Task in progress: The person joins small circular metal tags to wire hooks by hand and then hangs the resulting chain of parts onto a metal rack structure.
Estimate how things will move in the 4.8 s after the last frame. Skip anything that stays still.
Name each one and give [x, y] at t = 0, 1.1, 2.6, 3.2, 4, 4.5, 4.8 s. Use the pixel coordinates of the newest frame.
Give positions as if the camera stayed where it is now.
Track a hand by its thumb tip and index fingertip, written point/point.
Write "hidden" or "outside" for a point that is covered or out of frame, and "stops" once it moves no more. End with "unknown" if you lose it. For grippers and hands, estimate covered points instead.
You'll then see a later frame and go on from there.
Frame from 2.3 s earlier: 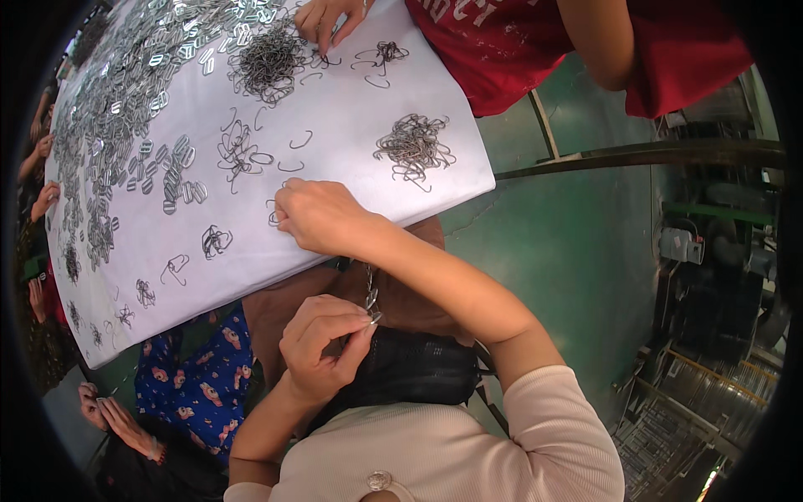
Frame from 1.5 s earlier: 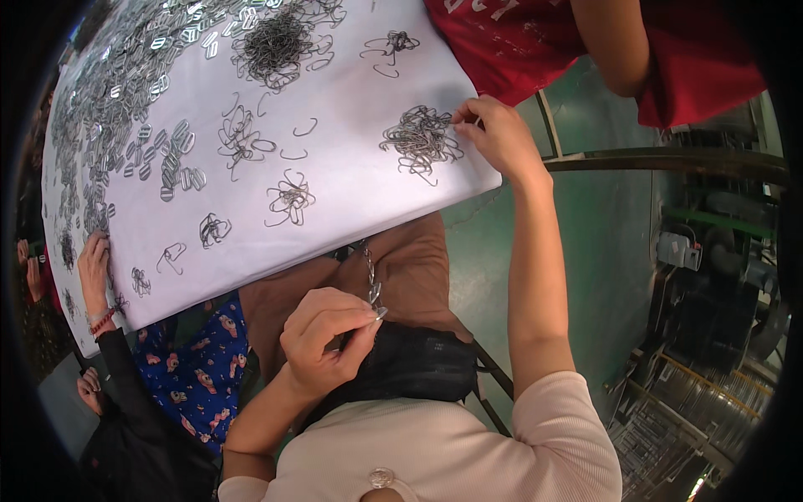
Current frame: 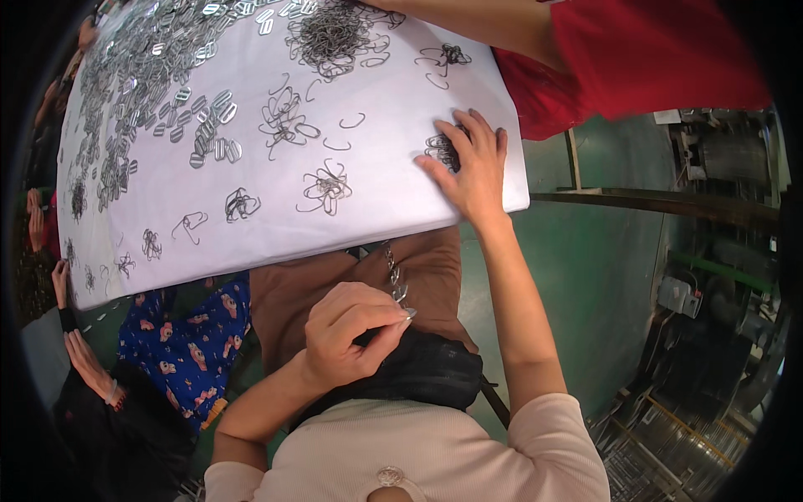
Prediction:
chain of metal tags and hooks: [398, 286] [336, 266] [372, 285] [355, 291] [362, 302] [360, 296] [366, 301]
wire hook: hidden [316, 119] [385, 284] [395, 295] [369, 293] hidden hidden
round slotted metal tag: hidden hidden hidden hidden [360, 282] [362, 294] [368, 301]
left hand: [396, 316]/[395, 314] [392, 309]/[383, 305] [362, 290]/[361, 278] [240, 150]/[228, 142] [350, 287]/[343, 274] [356, 302]/[350, 291] [363, 306]/[353, 301]
right hand: [425, 158]/[445, 127] [322, 129]/[323, 119] [390, 285]/[390, 284] [397, 304]/[395, 299] [376, 302]/[387, 288] [381, 241]/[381, 231] [314, 136]/[318, 128]

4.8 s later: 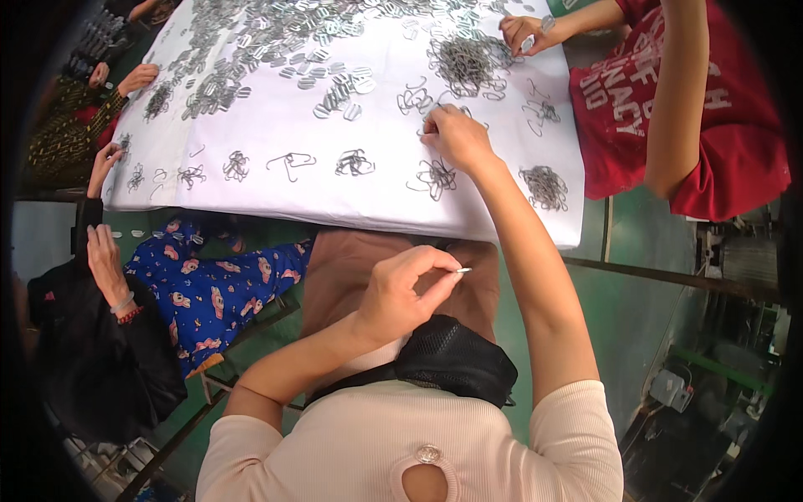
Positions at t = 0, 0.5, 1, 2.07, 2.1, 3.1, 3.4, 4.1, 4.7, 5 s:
chain of metal tags and hooks: [460, 270] [457, 267] [456, 264] [460, 259] [461, 260] [414, 238] [413, 234] [437, 236] [458, 237] [460, 245]
wire hook: [423, 133] [479, 271] [498, 268] [473, 256] [473, 254] hidden hidden hidden hidden hidden
left hand: [455, 274]/[450, 267] [450, 270]/[447, 261] [426, 223]/[427, 210] [455, 236]/[471, 213] [457, 239]/[472, 214] [465, 274]/[480, 264] [470, 277]/[484, 266] [461, 266]/[473, 256] [448, 243]/[451, 228] [450, 246]/[452, 236]
right hand: [429, 137]/[434, 132] [493, 258]/[490, 260] [494, 274]/[498, 272] [472, 266]/[476, 263] [472, 265]/[476, 262] [435, 106]/[435, 102] [421, 94]/[418, 90] [441, 102]/[435, 97] [488, 247]/[487, 246] [480, 243]/[479, 240]

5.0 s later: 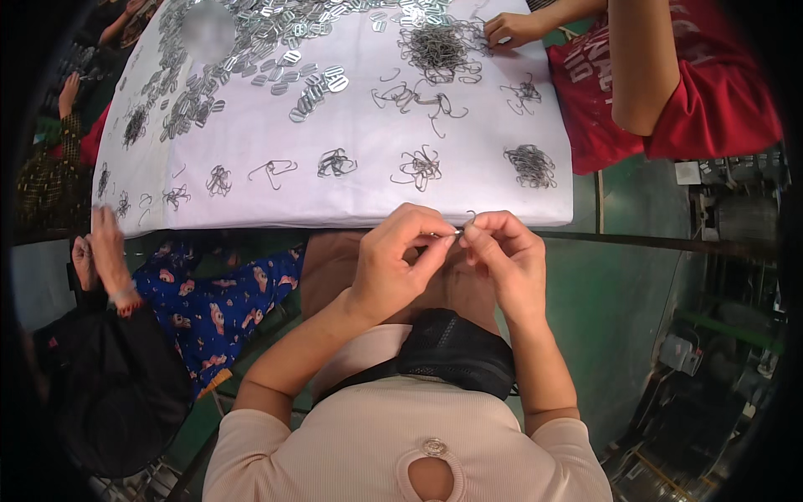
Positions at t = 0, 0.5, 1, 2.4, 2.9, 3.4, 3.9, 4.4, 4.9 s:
chain of metal tags and hooks: [452, 235] [435, 239] [437, 238] hidden [455, 242] [453, 232] [441, 237] [436, 237] [430, 244]
round slotted metal tag: hidden hidden [291, 100] hidden [455, 242] [454, 232] [461, 240] [452, 244] [442, 249]
wire hook: hidden hidden hidden hidden [389, 102] [471, 235] [485, 239] [474, 242] [460, 243]
round slotted metal tag: hidden hidden hidden hidden hidden hidden hidden [319, 113] [406, 179]
left hand: [442, 237]/[443, 227] [306, 118]/[294, 107] [289, 113]/[290, 106] [450, 247]/[457, 234] [448, 246]/[456, 233] [444, 239]/[444, 227] [340, 128]/[327, 112] [314, 118]/[308, 112] [395, 175]/[397, 160]
right hand: [472, 231]/[471, 228] [476, 244]/[476, 237] [467, 245]/[467, 240] [382, 107]/[389, 105] [391, 107]/[399, 106] [485, 229]/[480, 233] [491, 243]/[489, 240] [481, 245]/[474, 240] [467, 248]/[461, 241]

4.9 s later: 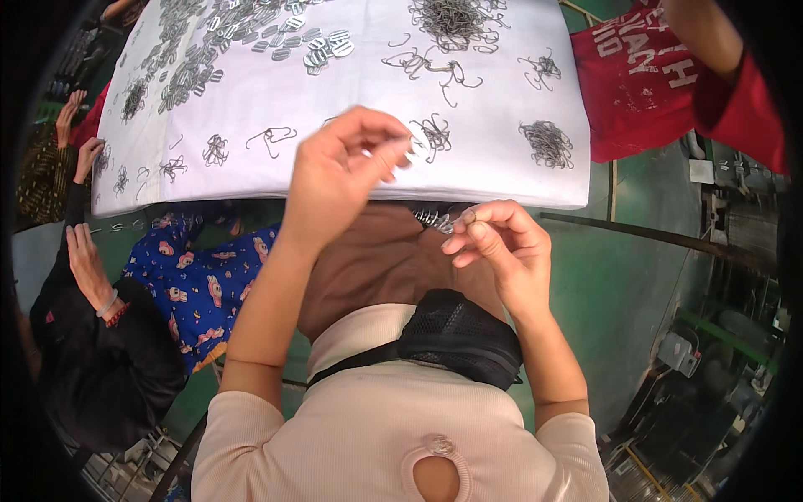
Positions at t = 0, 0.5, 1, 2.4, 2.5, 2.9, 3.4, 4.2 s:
chain of metal tags and hooks: [434, 220] [461, 226] hidden hidden [432, 224] [457, 215] [487, 205] [629, 310]
round slotted metal tag: [409, 147] [459, 211] hidden hidden hidden hidden [505, 218] [726, 385]
wire hook: hidden hidden hidden [451, 62] [452, 69] [498, 127] [526, 218] hidden
left hand: [398, 142]/[400, 127] [450, 215]/[459, 197] [457, 224]/[478, 208] [466, 228]/[479, 211] [465, 226]/[479, 210] [464, 210]/[479, 197] [496, 221]/[511, 197] [602, 181]/[614, 161]
right hand: [474, 226]/[468, 218] [470, 226]/[479, 210] [427, 52]/[428, 52] [448, 63]/[448, 61] [457, 72]/[452, 69] [514, 130]/[510, 128] [539, 206]/[538, 222] [733, 432]/[748, 407]

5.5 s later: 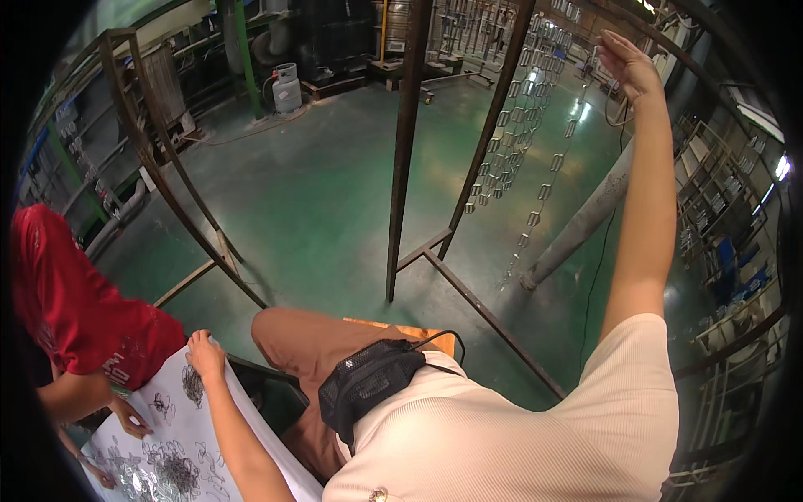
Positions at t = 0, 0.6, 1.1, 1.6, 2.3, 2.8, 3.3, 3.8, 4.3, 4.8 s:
chain of metal tags and hooks: [552, 176] [584, 93] [559, 58] [529, 113] [529, 113] [529, 113] hidden hidden hidden hidden
left hand: [212, 346]/[206, 335] [206, 356]/[202, 345] [205, 363]/[202, 352] [202, 362]/[199, 348] [204, 363]/[200, 350] [213, 364]/[206, 351] [206, 342]/[185, 336] outside [291, 499]/[273, 501] outside
right hand: [604, 35]/[598, 31] [615, 3]/[615, 3] outside outside [566, 160]/[593, 179] [458, 196]/[510, 210] [220, 252]/[247, 239] [266, 399]/[260, 385] [224, 470]/[217, 477] [206, 470]/[205, 475]

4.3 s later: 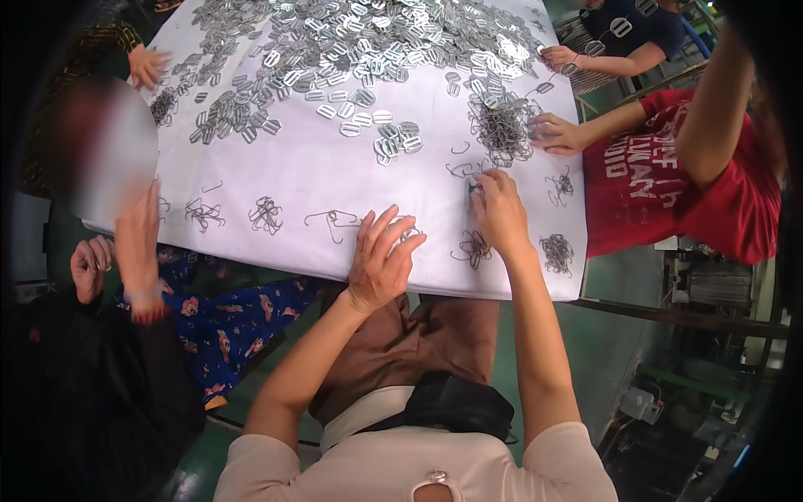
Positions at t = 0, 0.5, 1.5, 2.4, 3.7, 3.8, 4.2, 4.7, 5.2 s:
wire hook: hidden hidden hidden hidden hidden hidden [497, 200] [498, 188] [510, 178]
left hand: [404, 249]/[420, 235] [392, 245]/[408, 231] [384, 233]/[394, 215] unknown
right hand: [477, 198]/[476, 182] [485, 169]/[481, 160] [450, 199]/[454, 196] [490, 186]/[495, 189] [542, 235]/[545, 236] [548, 243]/[550, 243] [505, 213]/[500, 203] [500, 186]/[501, 186] [514, 178]/[510, 185]

